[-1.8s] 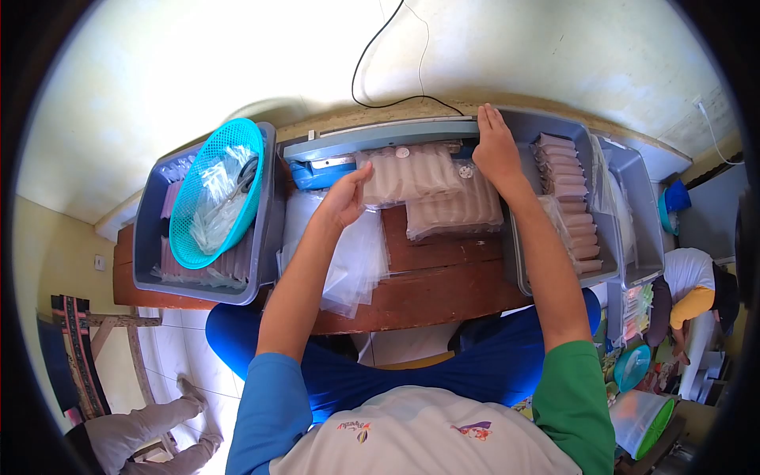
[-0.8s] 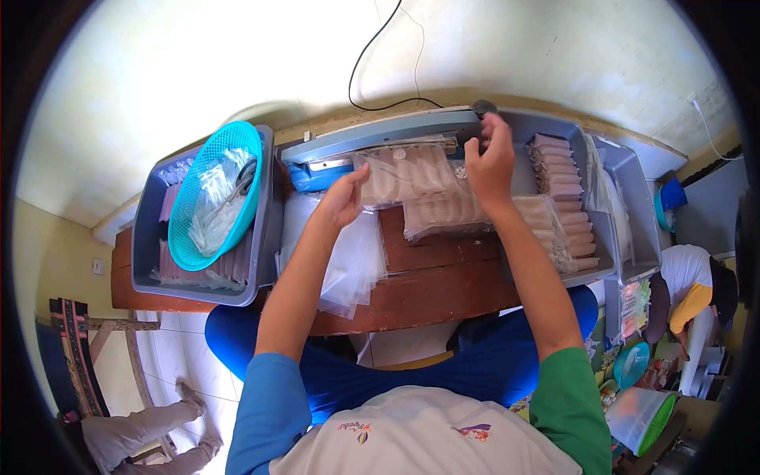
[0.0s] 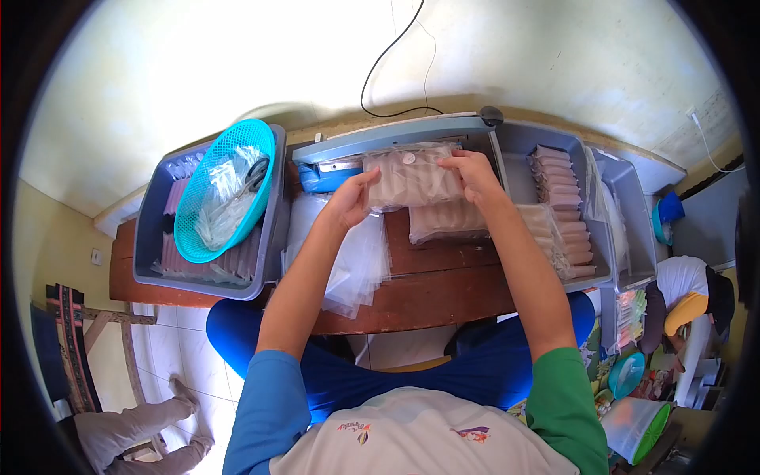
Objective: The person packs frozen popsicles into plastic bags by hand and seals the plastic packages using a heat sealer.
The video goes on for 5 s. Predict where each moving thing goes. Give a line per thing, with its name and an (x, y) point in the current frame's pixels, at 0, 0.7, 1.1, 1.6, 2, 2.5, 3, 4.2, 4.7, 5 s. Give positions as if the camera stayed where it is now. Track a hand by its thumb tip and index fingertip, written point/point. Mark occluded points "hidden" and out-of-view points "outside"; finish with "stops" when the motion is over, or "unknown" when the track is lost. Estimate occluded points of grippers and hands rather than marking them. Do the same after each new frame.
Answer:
clear pack of brown popsicles: (413, 177) (413, 245) (413, 257) (413, 260) (414, 261) (412, 262) (410, 263) (497, 252) (547, 229) (538, 235)
left hand: (376, 168)/(385, 169) (382, 258)/(383, 236) (389, 272)/(391, 249) (389, 259)/(391, 250) (389, 263)/(394, 255) (380, 261)/(382, 256) (380, 280)/(380, 258) (465, 242)/(466, 226) (527, 208)/(529, 183) (528, 205)/(537, 189)
right hand: (438, 161)/(439, 154) (446, 259)/(449, 233) (443, 267)/(443, 242) (442, 257)/(440, 252) (444, 258)/(445, 253) (446, 259)/(445, 250) (439, 282)/(439, 256) (525, 260)/(526, 240) (570, 241)/(573, 235) (556, 252)/(564, 253)

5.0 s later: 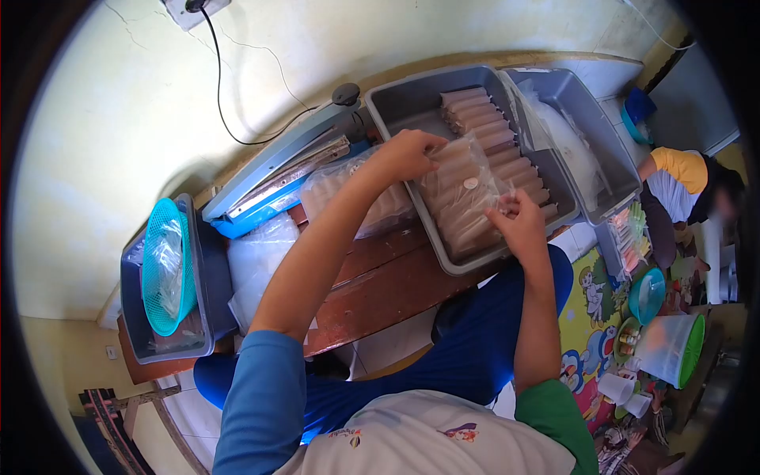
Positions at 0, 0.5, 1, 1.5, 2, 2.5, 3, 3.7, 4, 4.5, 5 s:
clear plastic bag: hidden hidden hidden hidden hidden hidden (258, 290) (266, 291) (258, 299) (273, 304) (292, 299)
left hand: (434, 168)/(443, 144) (452, 166)/(450, 157) (447, 171)/(443, 162) (448, 173)/(432, 169) (448, 171)/(434, 168) (424, 230)/(424, 208) (275, 317)/(274, 305) (271, 314)/(262, 297) (261, 303)/(252, 292) (266, 305)/(263, 297) (284, 307)/(278, 293)
right hand: (488, 210)/(501, 205) (489, 217)/(492, 197) (497, 223)/(493, 218) (487, 216)/(488, 196) (489, 217)/(489, 195) (488, 210)/(490, 195) (325, 292)/(316, 287) (283, 312)/(278, 299) (277, 303)/(276, 291) (323, 289)/(318, 292) (336, 280)/(333, 268)

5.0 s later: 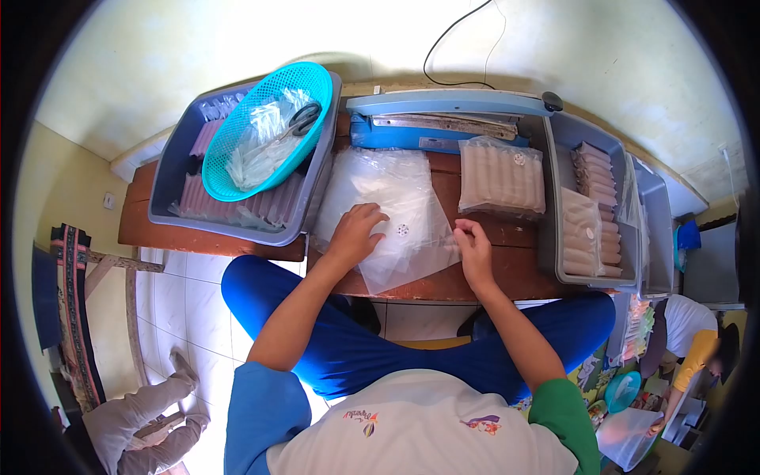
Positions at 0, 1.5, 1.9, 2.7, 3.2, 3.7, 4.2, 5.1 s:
clear plastic bag: (399, 233) (404, 214) (400, 210) (398, 192) stops
brown popsicle tube: hidden hidden hidden hidden hidden (599, 194) (596, 192) (531, 207)
left hand: (382, 236)/(385, 220) (384, 216)/(375, 197) (371, 209)/(360, 177) (472, 219)/(475, 199) (567, 200)/(571, 188) (591, 196)/(591, 190) (592, 195)/(593, 186) (519, 204)/(521, 188)
right hand: (452, 237)/(456, 225) (403, 278)/(393, 265) (441, 251)/(441, 231) (498, 237)/(498, 224) (601, 198)/(600, 192) (603, 205)/(600, 194) (602, 202)/(599, 194) (539, 225)/(546, 198)

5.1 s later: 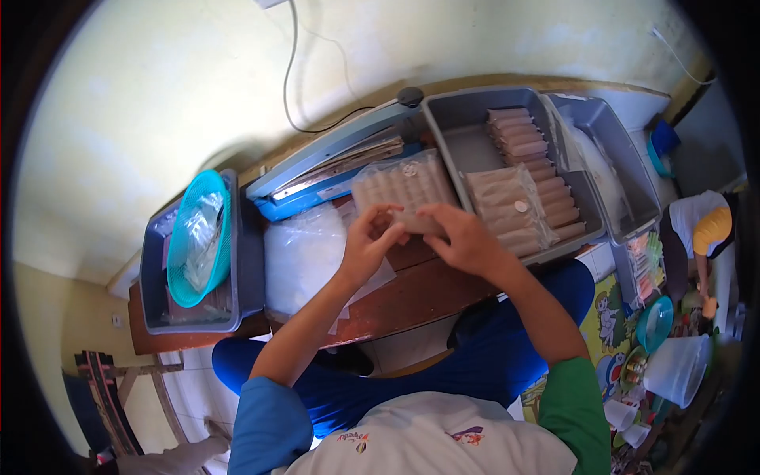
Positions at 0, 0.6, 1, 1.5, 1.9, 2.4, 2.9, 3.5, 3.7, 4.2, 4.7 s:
brown popsicle tube: (413, 222) (374, 277) (369, 277) (369, 282) (349, 302) (345, 310) (313, 282) (301, 271) (304, 266) (298, 258) (295, 257)
left hand: (400, 226)/(399, 207) (344, 312)/(339, 297) (343, 305)/(343, 302) (340, 298)/(338, 294) (340, 292)/(334, 289) (334, 285)/(330, 284) (326, 286)/(321, 283) (323, 283)/(319, 278) (323, 282)/(319, 278) (325, 284)/(320, 281) (327, 289)/(321, 284)
right hand: (432, 235)/(424, 206) (385, 291)/(383, 274) (379, 292)/(378, 276) (379, 293)/(376, 277) (366, 309)/(357, 293) (352, 319)/(345, 295) (324, 297)/(322, 290) (326, 293)/(323, 286) (326, 290)/(322, 283) (320, 281)/(303, 257) (311, 276)/(297, 250)

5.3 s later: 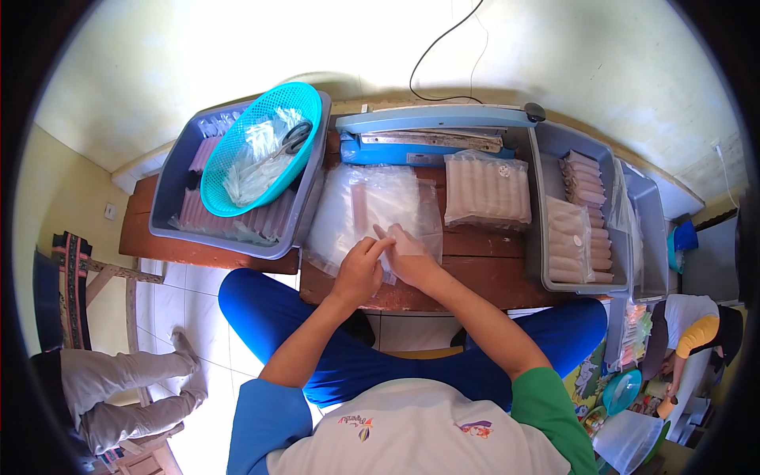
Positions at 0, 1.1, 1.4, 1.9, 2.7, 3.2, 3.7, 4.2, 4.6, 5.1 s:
brown popsicle tube: hidden hidden (594, 196) (589, 198) (593, 190) (501, 224) (445, 248) (418, 261) (405, 274) (391, 267)
left hand: (376, 262)/(391, 240) (571, 195)/(575, 186) (581, 194)/(584, 186) (573, 204)/(577, 200) (582, 188)/(576, 182) (472, 217)/(467, 208) (388, 276)/(396, 255) (371, 267)/(382, 256) (380, 257)/(378, 254) (379, 252)/(375, 249)
right hand: (388, 250)/(376, 223) (592, 200)/(593, 196) (590, 208)/(594, 193) (586, 208)/(586, 194) (585, 196)/(595, 179) (506, 242)/(508, 230) (457, 262)/(455, 259) (436, 278)/(436, 271) (426, 293)/(419, 282) (402, 285)/(392, 269)

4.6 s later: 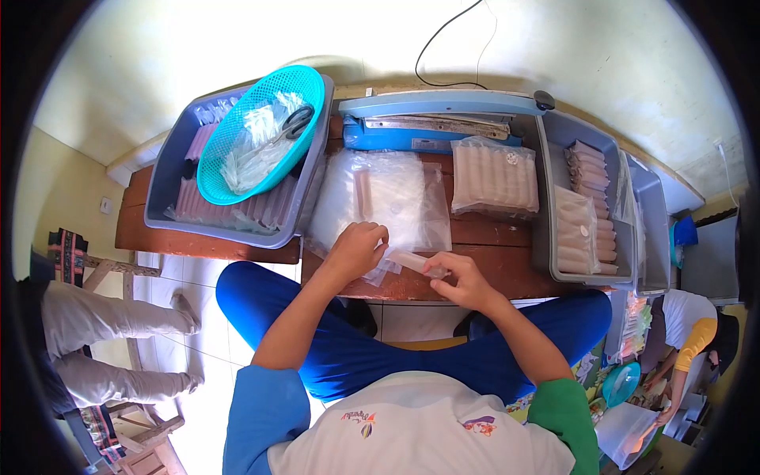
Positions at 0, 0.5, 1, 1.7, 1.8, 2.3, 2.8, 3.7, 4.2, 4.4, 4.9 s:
brown popsicle tube: (362, 195) (362, 195) (362, 195) (362, 195) (362, 195) (362, 195) (362, 195) (362, 195) (357, 191) (363, 190) (377, 187)
brown popsicle tube: (414, 262) (399, 255) (375, 209) (368, 197) (368, 197) (370, 197) (370, 198) (365, 192) (364, 190) (371, 189) (388, 187)
left hand: (385, 246)/(383, 242) (385, 239)/(381, 236) (387, 241)/(382, 237) (386, 243)/(383, 239) (386, 241)/(383, 237) (389, 243)/(386, 239) (392, 243)/(389, 239) (392, 243)/(389, 238) (361, 212)/(349, 193) (370, 220)/(361, 194) (386, 220)/(380, 196)
right hand: (434, 283)/(427, 271) (409, 274)/(399, 257) (384, 239)/(384, 210) (395, 259)/(393, 239) (402, 262)/(402, 244) (392, 233)/(378, 190) (390, 231)/(376, 186) (386, 222)/(373, 187) (380, 217)/(374, 188) (383, 217)/(376, 190) (403, 222)/(396, 192)

